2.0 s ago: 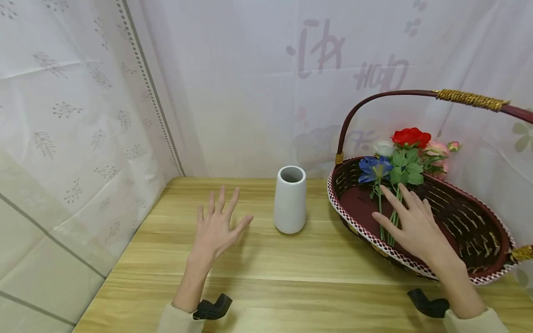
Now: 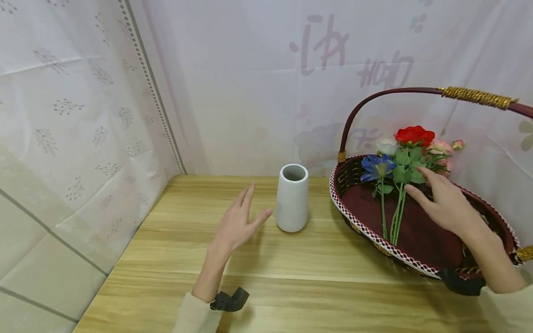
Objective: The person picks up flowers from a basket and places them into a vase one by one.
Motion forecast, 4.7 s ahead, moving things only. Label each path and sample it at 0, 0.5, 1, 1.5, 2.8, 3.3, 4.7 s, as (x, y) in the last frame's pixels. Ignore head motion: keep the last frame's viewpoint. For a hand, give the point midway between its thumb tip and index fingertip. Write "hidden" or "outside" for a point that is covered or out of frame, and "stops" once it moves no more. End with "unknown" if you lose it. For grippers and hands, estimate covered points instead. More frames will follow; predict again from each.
red rose with leafy stem: (410, 161) (410, 161) (410, 161) (410, 161) (409, 160) (410, 159) (434, 142)
left hand: (255, 196) (259, 195) (263, 195) (267, 195) (280, 196) (286, 196) (287, 199)
right hand: (408, 176) (409, 170) (410, 169) (406, 173) (395, 184) (397, 183) (416, 166)

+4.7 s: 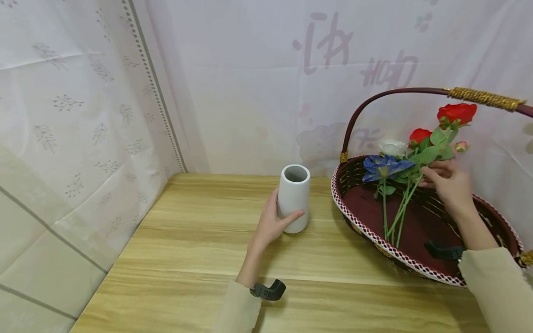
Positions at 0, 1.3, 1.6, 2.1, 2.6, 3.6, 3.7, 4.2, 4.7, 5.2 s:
red rose with leafy stem: (439, 143) (429, 133) (421, 134) (406, 140) (385, 144) (352, 136) (347, 133) (340, 120) (332, 104) (320, 88)
right hand: (420, 167) (409, 156) (401, 162) (385, 170) (369, 176) (345, 173) (342, 171) (335, 159) (327, 144) (316, 129)

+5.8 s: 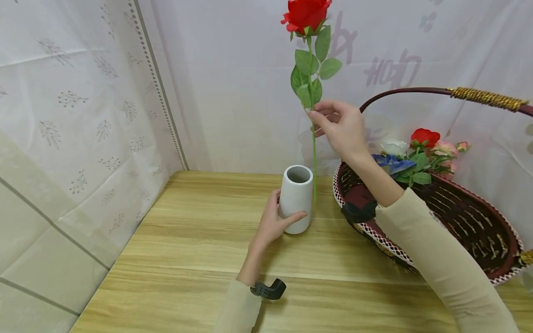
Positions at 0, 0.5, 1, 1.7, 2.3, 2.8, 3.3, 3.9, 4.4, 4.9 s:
red rose with leafy stem: (309, 68) (299, 53) (292, 37) (282, 60) (279, 77) (276, 92) (274, 103) (270, 117) (264, 124) (264, 126)
right hand: (304, 111) (296, 98) (290, 85) (283, 100) (281, 114) (279, 126) (279, 136) (276, 146) (271, 152) (271, 155)

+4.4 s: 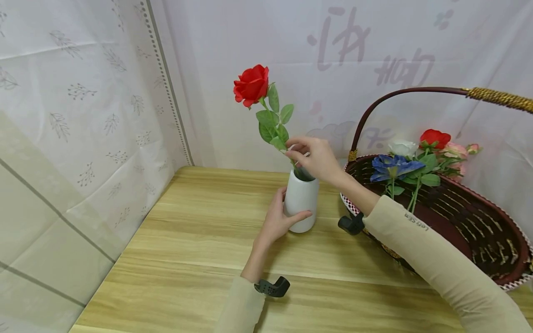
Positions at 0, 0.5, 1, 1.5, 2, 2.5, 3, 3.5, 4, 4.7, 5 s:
red rose with leafy stem: (272, 121) (272, 123) (274, 124) (277, 126) (281, 132) (285, 136) stops
right hand: (280, 150) (279, 153) (279, 154) (282, 154) (289, 157) (296, 158) (301, 163) (312, 167) (334, 161) (364, 158) (371, 158)

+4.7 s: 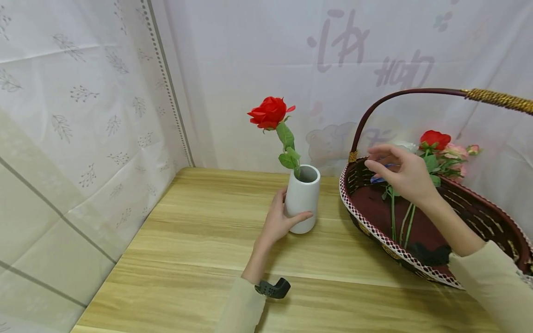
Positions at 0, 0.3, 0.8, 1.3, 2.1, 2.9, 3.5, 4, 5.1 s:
blue iris flower: (378, 178) (378, 178) (378, 178) (378, 178) (378, 178) (378, 178) (395, 170) (392, 169) (414, 142)
right hand: (363, 159) (371, 159) (381, 162) (391, 165) (391, 178) (389, 190) (388, 198) (388, 197) (399, 170)

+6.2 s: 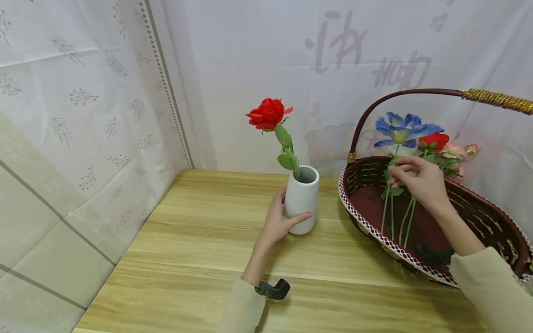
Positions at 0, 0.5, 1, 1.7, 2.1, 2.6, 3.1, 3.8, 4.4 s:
blue iris flower: (400, 135) (389, 130) (375, 126) (351, 111) (344, 101) (339, 89) (340, 70) (335, 64) (309, 83)
right hand: (386, 165) (377, 165) (365, 162) (346, 149) (339, 140) (331, 128) (324, 116) (317, 111) (303, 127)

